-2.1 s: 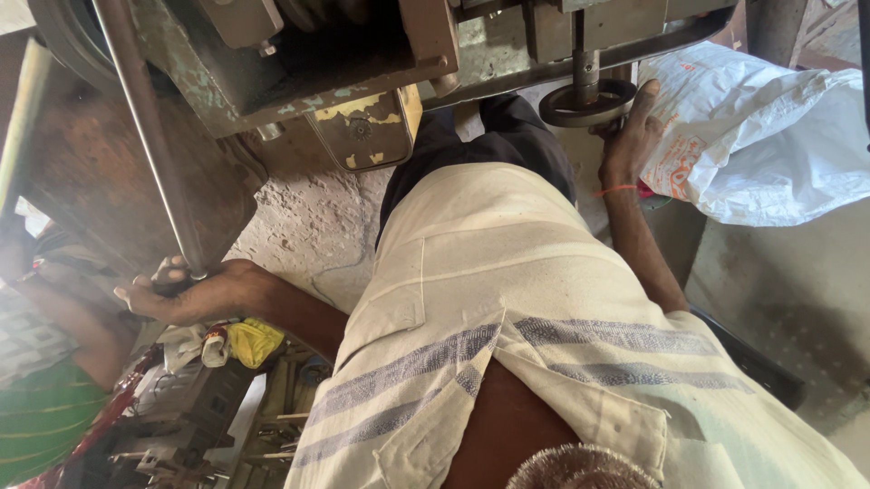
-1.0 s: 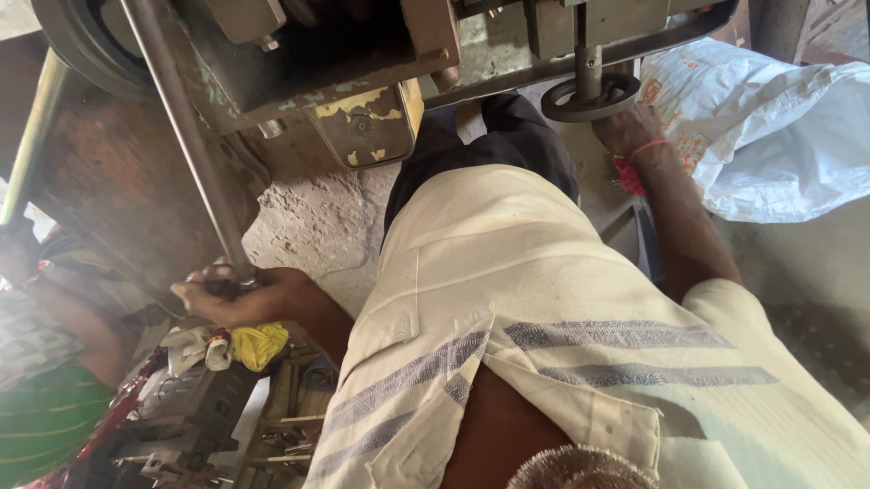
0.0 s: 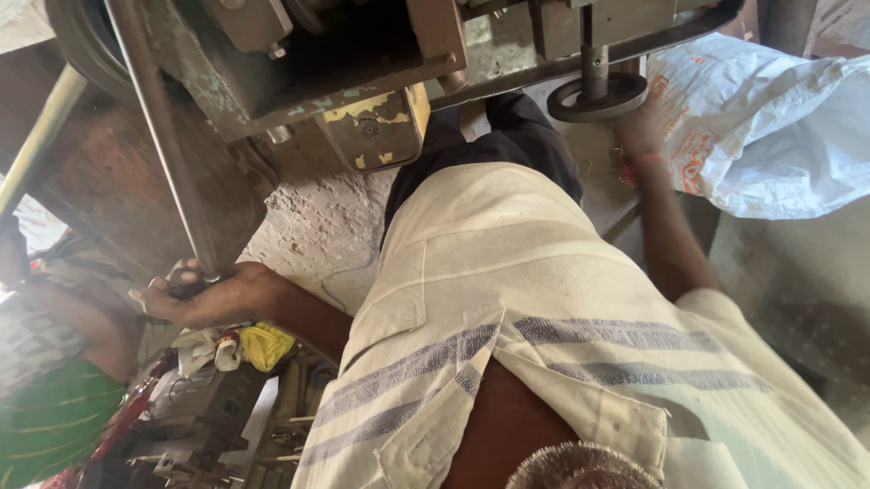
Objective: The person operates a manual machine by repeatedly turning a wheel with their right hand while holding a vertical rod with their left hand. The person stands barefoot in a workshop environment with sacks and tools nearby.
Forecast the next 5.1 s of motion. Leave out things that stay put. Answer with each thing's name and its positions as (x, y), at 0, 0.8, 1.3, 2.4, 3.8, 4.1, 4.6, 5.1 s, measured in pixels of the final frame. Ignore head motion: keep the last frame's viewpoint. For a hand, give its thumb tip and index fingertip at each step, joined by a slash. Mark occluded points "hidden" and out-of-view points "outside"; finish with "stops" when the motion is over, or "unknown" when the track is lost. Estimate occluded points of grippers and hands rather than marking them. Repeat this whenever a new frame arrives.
long steel lever rod: (167, 139) (163, 137) (165, 136) (163, 140) (173, 123) (189, 124) (177, 142) (174, 144)
left hand: (141, 297)/(155, 290) (145, 296)/(148, 282) (142, 295)/(159, 284) (144, 297)/(159, 286) (154, 294)/(164, 281) (199, 276)/(176, 283) (148, 295)/(158, 280) (151, 300)/(153, 284)
right hand: (601, 110)/(601, 98) (664, 78)/(614, 96) (557, 110)/(560, 109) (601, 107)/(600, 99) (618, 112)/(608, 112) (588, 104)/(587, 95) (609, 113)/(602, 103) (664, 89)/(623, 101)

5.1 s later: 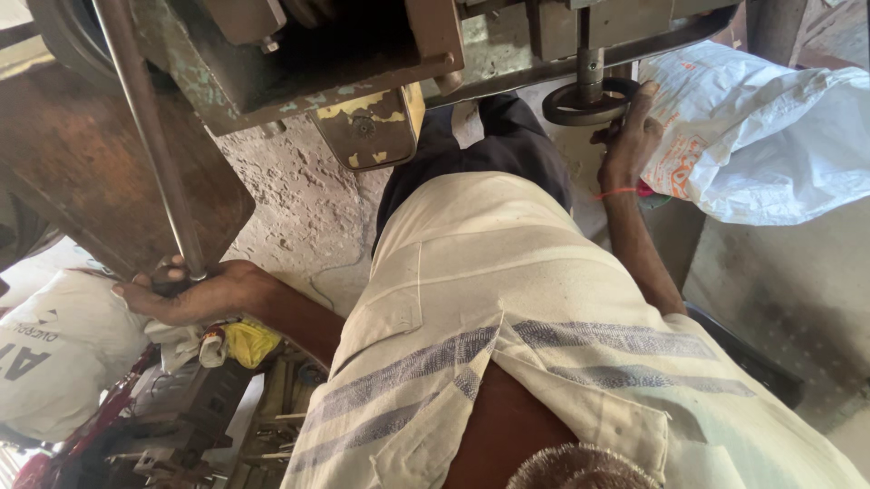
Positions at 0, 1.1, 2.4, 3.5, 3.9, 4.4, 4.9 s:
long steel lever rod: (152, 137) (157, 137) (149, 136) (171, 140) (152, 136) stops
left hand: (127, 298)/(129, 281) (140, 292)/(141, 283) (125, 296)/(134, 281) (155, 297)/(157, 277) (122, 296)/(130, 281) (124, 297)/(134, 281) (133, 295)/(140, 282)
right hand: (650, 92)/(610, 103) (560, 133)/(560, 133) (661, 74)/(612, 97) (579, 103)/(580, 90) (592, 114)/(584, 102) (648, 89)/(607, 99) (640, 88)/(603, 106)

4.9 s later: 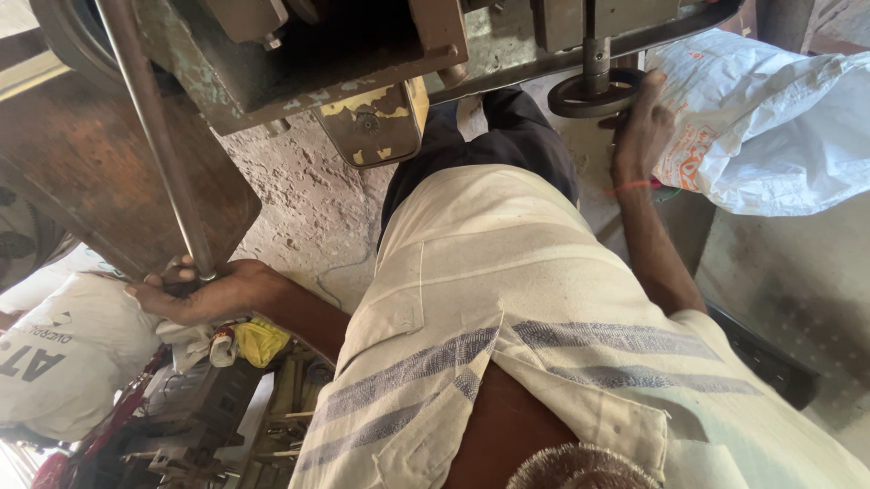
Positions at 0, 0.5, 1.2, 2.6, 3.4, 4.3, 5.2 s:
right hand: (645, 82)/(608, 101) (608, 114)/(597, 121) (594, 109)/(593, 91) (615, 97)/(605, 100) (606, 112)/(599, 100) (676, 75)/(625, 103) (581, 111)/(577, 103)

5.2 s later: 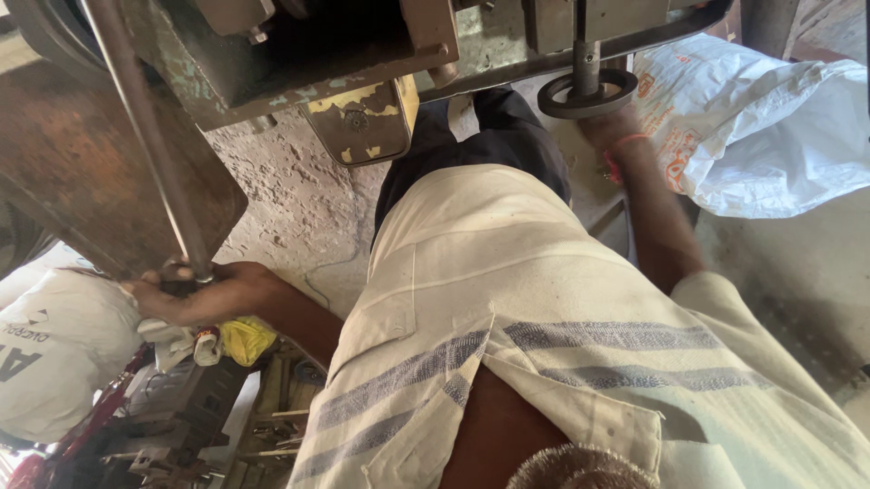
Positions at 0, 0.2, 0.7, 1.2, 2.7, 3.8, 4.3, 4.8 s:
left hand: (139, 298)/(145, 278) (133, 297)/(141, 278) (119, 297)/(132, 278) (124, 297)/(132, 278) (129, 293)/(135, 275) (123, 300)/(138, 286) (124, 293)/(143, 280) (127, 294)/(143, 279)
right hand: (573, 112)/(570, 104) (567, 111)/(566, 103) (554, 122)/(558, 118) (655, 75)/(612, 82) (550, 139)/(546, 137) (604, 95)/(597, 91) (658, 79)/(615, 95) (677, 70)/(626, 93)

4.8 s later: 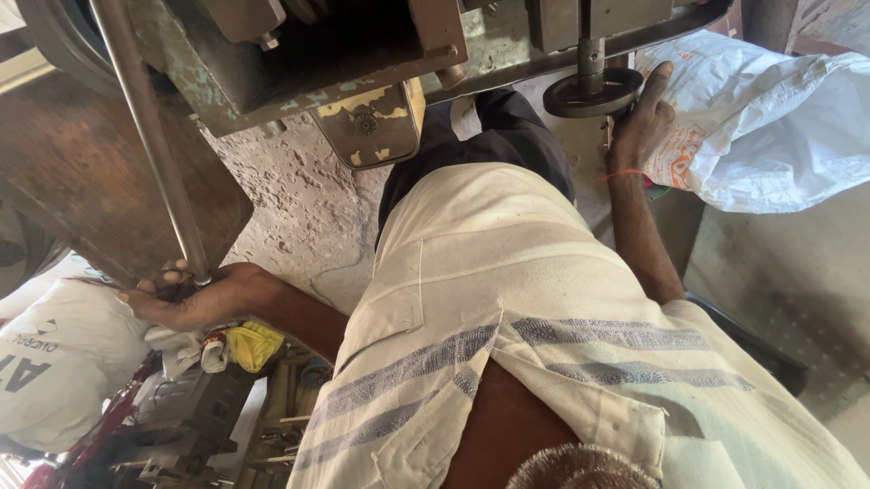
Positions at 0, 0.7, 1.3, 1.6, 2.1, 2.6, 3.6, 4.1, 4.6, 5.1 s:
right hand: (672, 72)/(623, 96) (577, 128)/(566, 130) (586, 117)/(579, 103) (571, 108)/(572, 103) (667, 71)/(619, 86) (558, 109)/(559, 115) (592, 118)/(582, 110) (646, 86)/(610, 109) (668, 76)/(622, 87) (614, 108)/(602, 115)

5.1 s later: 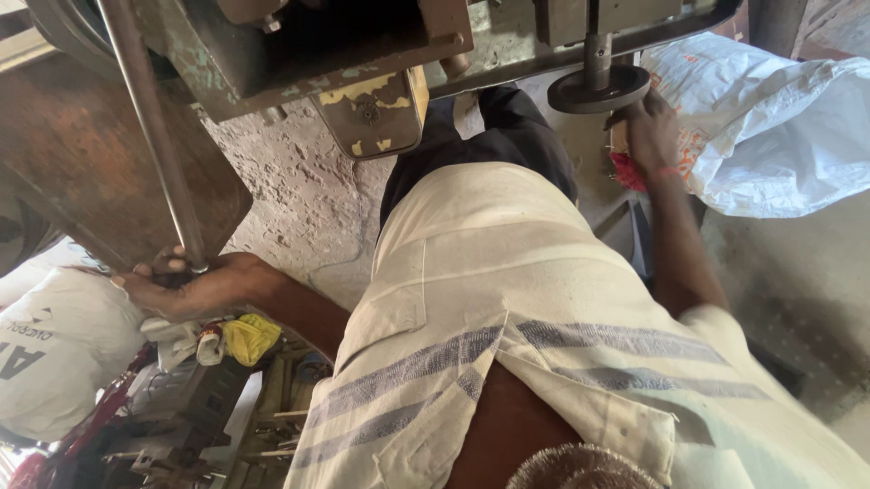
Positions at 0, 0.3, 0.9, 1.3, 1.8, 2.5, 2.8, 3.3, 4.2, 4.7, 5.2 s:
left hand: (126, 287)/(129, 271) (144, 283)/(146, 270) (121, 286)/(136, 271) (128, 285)/(135, 268) (127, 285)/(135, 267) (153, 292)/(156, 270) (133, 289)/(141, 270) (123, 288)/(135, 273) (128, 287)/(139, 272) (142, 291)/(145, 273) (127, 292)/(139, 275)
right hand: (616, 105)/(604, 112) (576, 114)/(573, 107) (593, 100)/(597, 88) (660, 83)/(620, 89) (614, 98)/(597, 102) (579, 100)/(582, 93) (563, 115)/(568, 111) (583, 100)/(573, 102) (555, 105)/(557, 98) (579, 113)/(573, 109) (602, 110)/(591, 96)

